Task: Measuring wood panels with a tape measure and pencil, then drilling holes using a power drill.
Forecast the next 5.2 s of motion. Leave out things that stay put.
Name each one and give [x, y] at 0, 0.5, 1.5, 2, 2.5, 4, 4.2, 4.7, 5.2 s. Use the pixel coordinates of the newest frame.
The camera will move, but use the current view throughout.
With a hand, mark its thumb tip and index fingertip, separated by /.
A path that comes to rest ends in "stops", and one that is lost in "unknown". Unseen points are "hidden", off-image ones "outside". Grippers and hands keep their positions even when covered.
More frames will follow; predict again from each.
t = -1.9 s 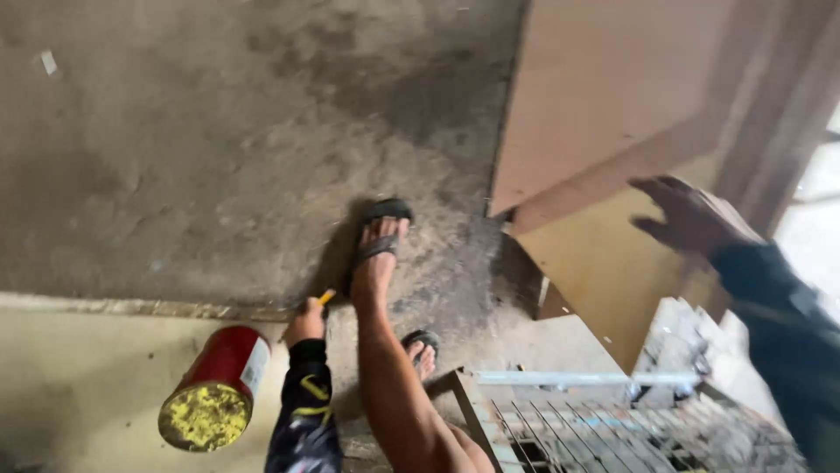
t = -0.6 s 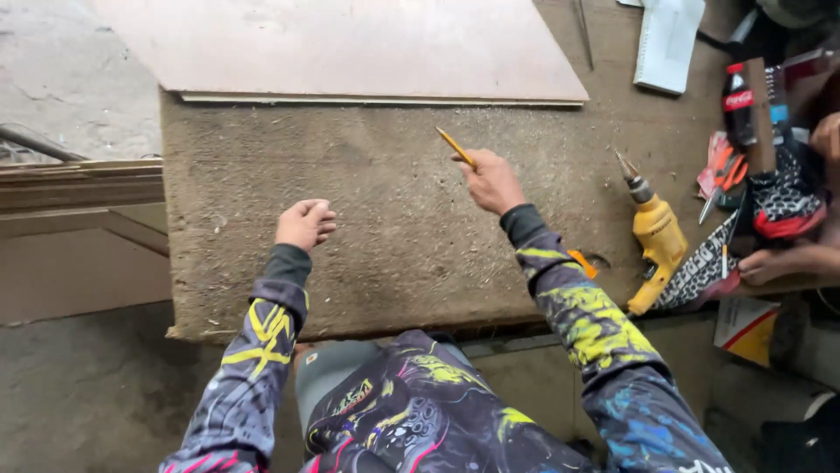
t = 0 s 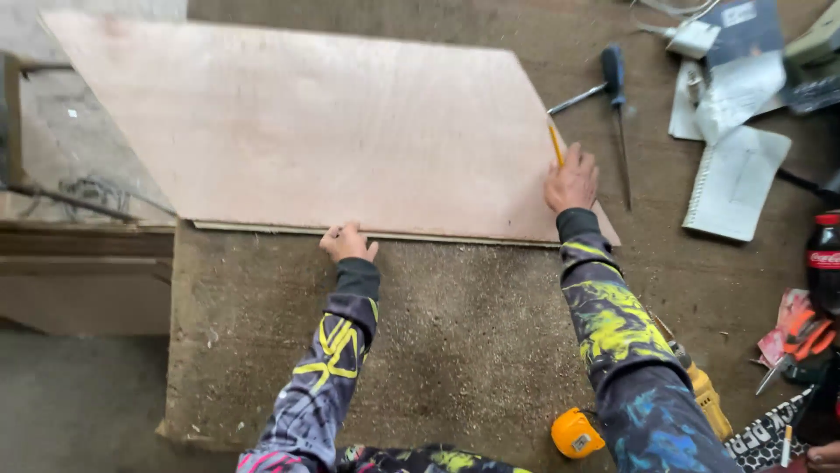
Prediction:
yellow pencil: [556, 145] [652, 155] [525, 364] [593, 416] [545, 317] [609, 371] [593, 354] [611, 248] [627, 277]
orange tape measure: [576, 434] [576, 434] [576, 434] [578, 432] [575, 435] [561, 416] [566, 419] [510, 412] [502, 417]
angled plywood panel with circled mark: [335, 131] [339, 179] [341, 308] [628, 372] stops
angled plywood panel marked 16: [387, 236] [387, 236] [387, 236] [387, 236] [320, 331] [466, 389] stops
left hand: [354, 226]/[340, 231] [307, 230]/[311, 231] outside [341, 436]/[345, 421] [385, 394]/[385, 387] [569, 412]/[554, 393] [600, 421]/[570, 401] [510, 364]/[499, 387] [502, 373]/[488, 397]
right hand: [558, 165]/[579, 145] [633, 176]/[627, 189] [517, 380]/[522, 357] [561, 429]/[601, 409] [550, 333]/[544, 312] [577, 416]/[576, 394] [582, 397]/[582, 381] [594, 281]/[600, 271] [610, 281]/[584, 285]

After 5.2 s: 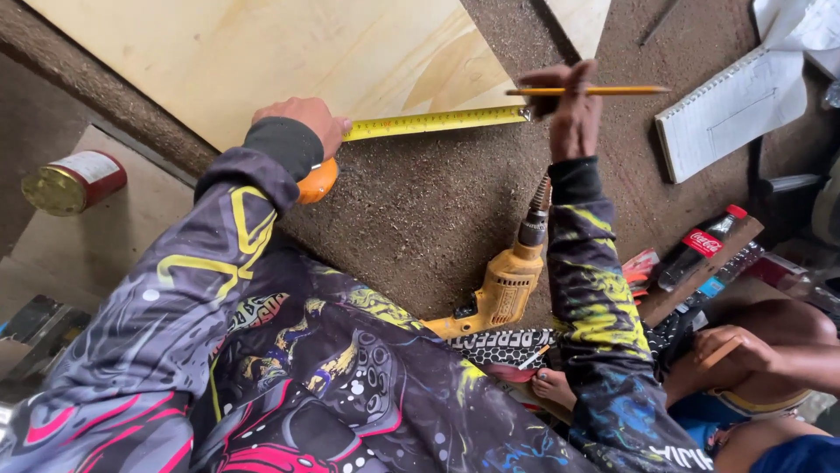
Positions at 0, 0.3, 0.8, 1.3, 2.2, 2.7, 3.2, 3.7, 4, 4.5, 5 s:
yellow pencil: [587, 91] [529, 95] [582, 57] [579, 63] [534, 92] [532, 93] [533, 95] [535, 98] [550, 95] [354, 122] [340, 112]
orange tape measure: [315, 180] [318, 183] [311, 182] [313, 184] [314, 180] [312, 178] [311, 178] [310, 175] [300, 211] [157, 233] [189, 213]
left hand: [351, 119]/[313, 141] [351, 120]/[314, 143] [352, 120]/[312, 137] [353, 119]/[314, 139] [350, 119]/[314, 136] [351, 120]/[313, 135] [351, 119]/[311, 134] [351, 119]/[313, 136] [346, 163]/[337, 177] [204, 175]/[187, 201] [214, 161]/[207, 184]
right hand: [571, 73]/[528, 80] [472, 106]/[478, 101] [532, 74]/[632, 12] [554, 106]/[554, 55] [477, 99]/[487, 101] [475, 102]/[486, 101] [476, 99]/[486, 99] [476, 101]/[486, 103] [491, 85]/[501, 89] [295, 128]/[303, 121] [277, 110]/[290, 109]

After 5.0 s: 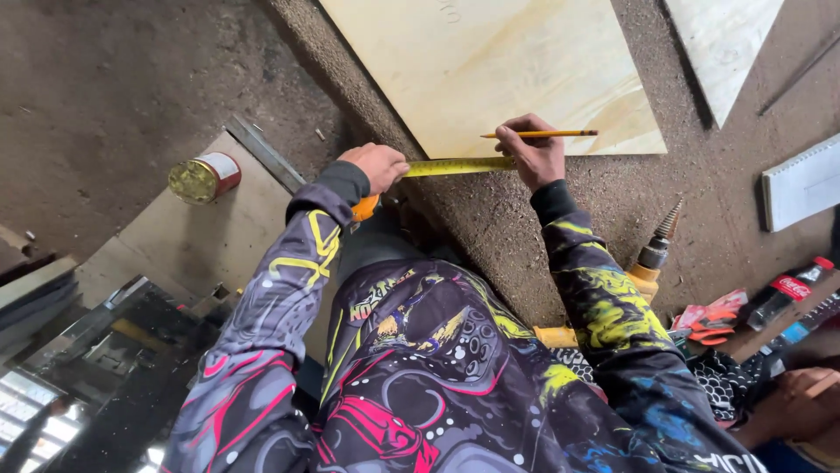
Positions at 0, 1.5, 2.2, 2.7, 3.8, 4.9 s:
yellow pencil: [539, 134] [548, 151] [550, 154] [546, 156] [538, 219] [484, 197]
orange tape measure: [365, 205] [347, 204] [346, 202] [344, 200] [421, 43] outside
left hand: [408, 163]/[394, 181] [392, 163]/[377, 184] [390, 164]/[376, 183] [388, 162]/[375, 182] [478, 88]/[443, 66] [475, 65]/[448, 29]
right hand: [489, 128]/[494, 129] [499, 153]/[505, 145] [503, 157]/[508, 150] [504, 158]/[506, 152] [513, 181]/[517, 182] [482, 161]/[486, 164]

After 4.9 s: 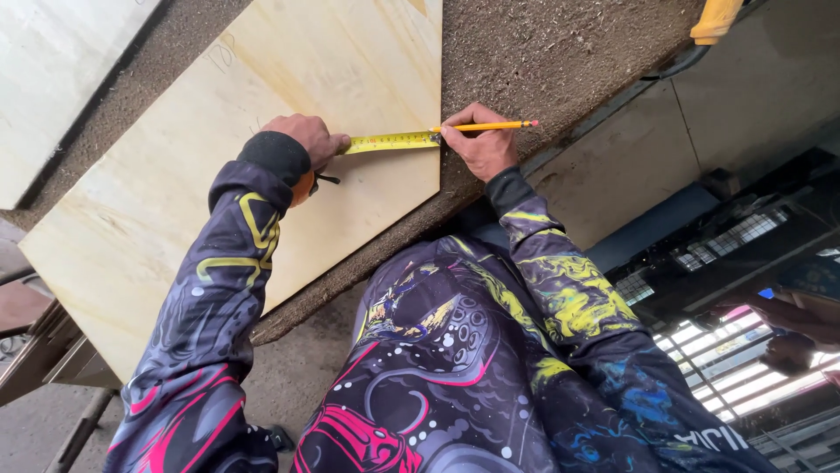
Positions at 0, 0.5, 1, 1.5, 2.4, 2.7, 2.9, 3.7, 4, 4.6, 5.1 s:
yellow pencil: [486, 126] [485, 130] [485, 129] [557, 9] outside outside outside outside outside outside outside
orange tape measure: [303, 188] [302, 190] [302, 190] [296, 84] [272, 17] [272, 12] [274, 14] [288, 80] [287, 151] [243, 183] [243, 183]
yellow power drill: [718, 18] [718, 18] [718, 18] [718, 18] [718, 18] [718, 18] [718, 18] [718, 18] [718, 18] outside outside
left hand: [351, 144]/[324, 171] [351, 147]/[324, 177] [349, 150]/[323, 179] [351, 6]/[326, 47] outside outside outside [347, 5]/[297, 37] [286, 72]/[264, 62] [321, 59]/[271, 31] outside
right hand: [444, 129]/[448, 123] [443, 130]/[446, 123] [443, 128]/[448, 122] outside/[512, 4] outside outside outside outside outside/[504, 8] outside outside

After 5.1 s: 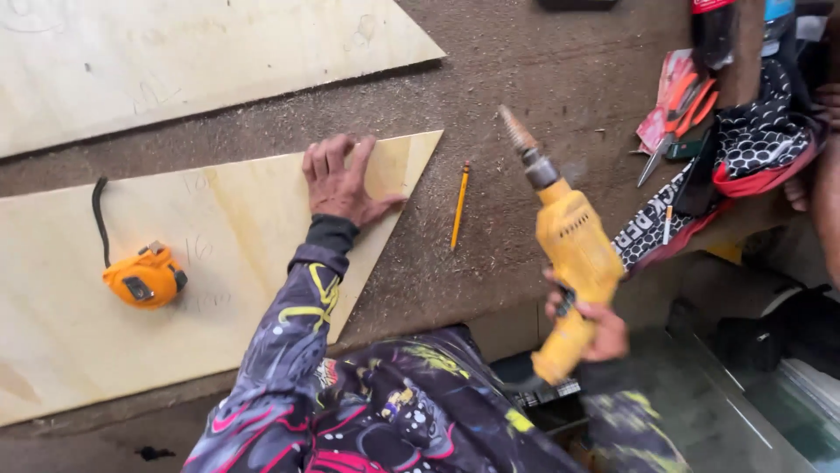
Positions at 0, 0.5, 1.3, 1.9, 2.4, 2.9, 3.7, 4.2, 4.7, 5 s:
yellow power drill: [576, 243] [519, 277] [511, 275] [492, 287] [489, 291] [498, 299] [459, 262] [470, 281] [541, 365] [416, 415]
left hand: [409, 199]/[371, 141] [410, 191]/[370, 142] [398, 190]/[370, 142] [389, 195]/[370, 140] [381, 192]/[367, 137] [373, 192]/[366, 138] [347, 152]/[361, 128] [358, 156]/[364, 135] [326, 271]/[302, 220] [333, 310]/[307, 243]
right hand: [577, 311]/[567, 268] [555, 351]/[564, 267] [528, 349]/[553, 255] [474, 356]/[528, 269] [463, 355]/[528, 268] [474, 361]/[538, 274] [433, 302]/[483, 226] [481, 352]/[495, 257] [542, 460]/[581, 361] outside/[452, 412]

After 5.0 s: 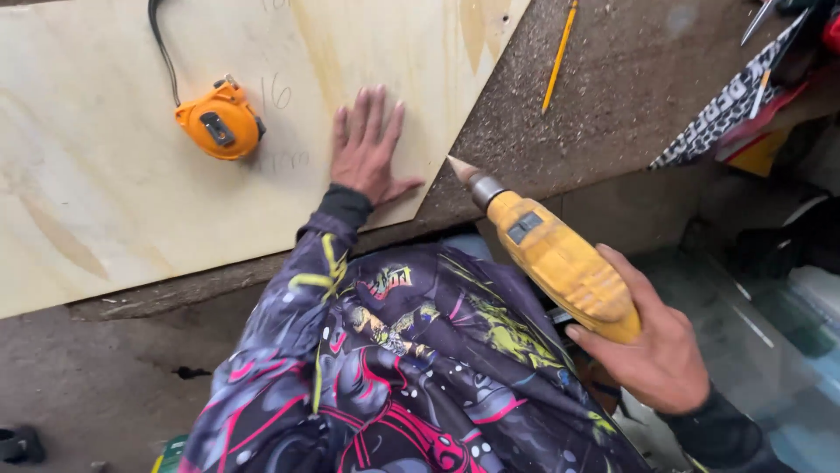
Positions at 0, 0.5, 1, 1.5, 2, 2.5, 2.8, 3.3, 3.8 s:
orange tape measure: [219, 124] [219, 124] [219, 124] [219, 124] [219, 124] [219, 124] [219, 124] [219, 124] [367, 108]
yellow power drill: [556, 260] [517, 267] [519, 261] [496, 260] [507, 251] [509, 251] [509, 246] [695, 210] [672, 89]
left hand: [423, 183]/[398, 103] [433, 172]/[417, 93] [432, 168]/[417, 94] [406, 159]/[415, 89] [404, 148]/[413, 89] [400, 144]/[410, 85] [398, 143]/[410, 86] [391, 130]/[404, 75] [368, 123]/[373, 73]
right hand: [575, 335]/[607, 249] [517, 336]/[562, 261] [524, 333]/[564, 254] [518, 332]/[534, 240] [549, 323]/[539, 225] [537, 324]/[540, 224] [551, 315]/[537, 219] [706, 273]/[700, 231] [678, 129]/[645, 101]

